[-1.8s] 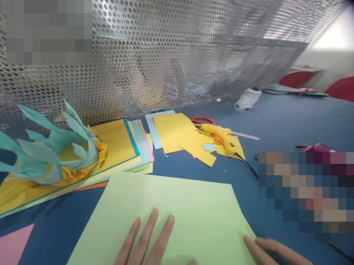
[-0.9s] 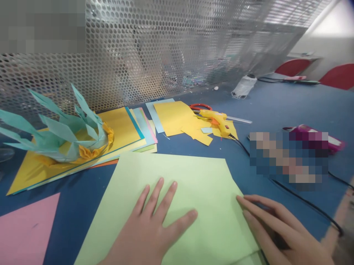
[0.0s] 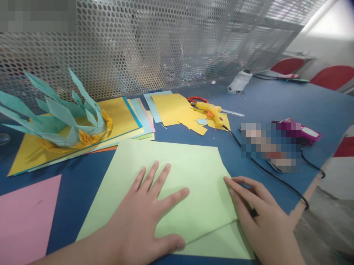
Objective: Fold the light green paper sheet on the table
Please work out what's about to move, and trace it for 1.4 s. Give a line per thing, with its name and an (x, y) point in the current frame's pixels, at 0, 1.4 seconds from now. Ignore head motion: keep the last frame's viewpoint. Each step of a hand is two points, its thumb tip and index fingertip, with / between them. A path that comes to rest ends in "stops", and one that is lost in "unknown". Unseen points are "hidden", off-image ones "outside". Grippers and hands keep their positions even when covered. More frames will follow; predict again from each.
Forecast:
light green paper sheet: (169, 193) (183, 194)
right hand: (233, 190)/(224, 180) (186, 231)/(188, 234)

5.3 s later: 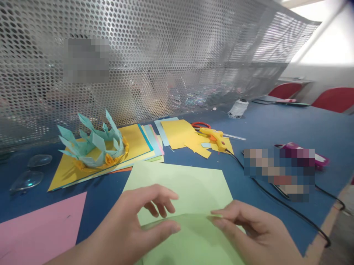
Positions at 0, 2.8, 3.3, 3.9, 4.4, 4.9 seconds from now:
light green paper sheet: (185, 239) (151, 209) (176, 217) (172, 205) (169, 205) (163, 204)

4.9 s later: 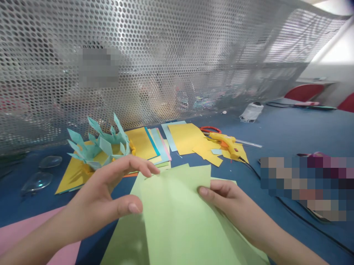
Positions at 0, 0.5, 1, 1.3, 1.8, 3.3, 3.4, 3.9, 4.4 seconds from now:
light green paper sheet: (171, 225) (161, 230) (178, 230) (173, 231) (170, 229) (179, 229) (180, 229) (181, 230) (185, 228)
left hand: (144, 197)/(149, 179) (141, 183)/(145, 167) (157, 207)/(165, 194) (155, 207)/(163, 192) (153, 211)/(162, 194) (178, 240)/(173, 196) (177, 241)/(174, 199) (169, 263)/(178, 209) (177, 261)/(176, 201)
right hand: (196, 188)/(191, 201) (208, 181)/(205, 160) (211, 181)/(204, 175) (214, 192)/(201, 181) (216, 202)/(200, 186) (223, 193)/(208, 181) (224, 193)/(209, 180) (225, 190)/(212, 177) (225, 186)/(212, 175)

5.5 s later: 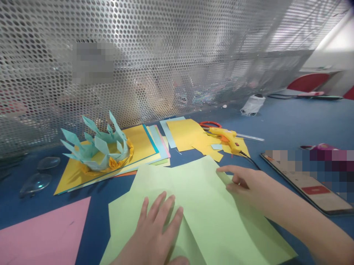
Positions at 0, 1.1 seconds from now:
left hand: (185, 260)/(184, 214) (171, 240)/(189, 220)

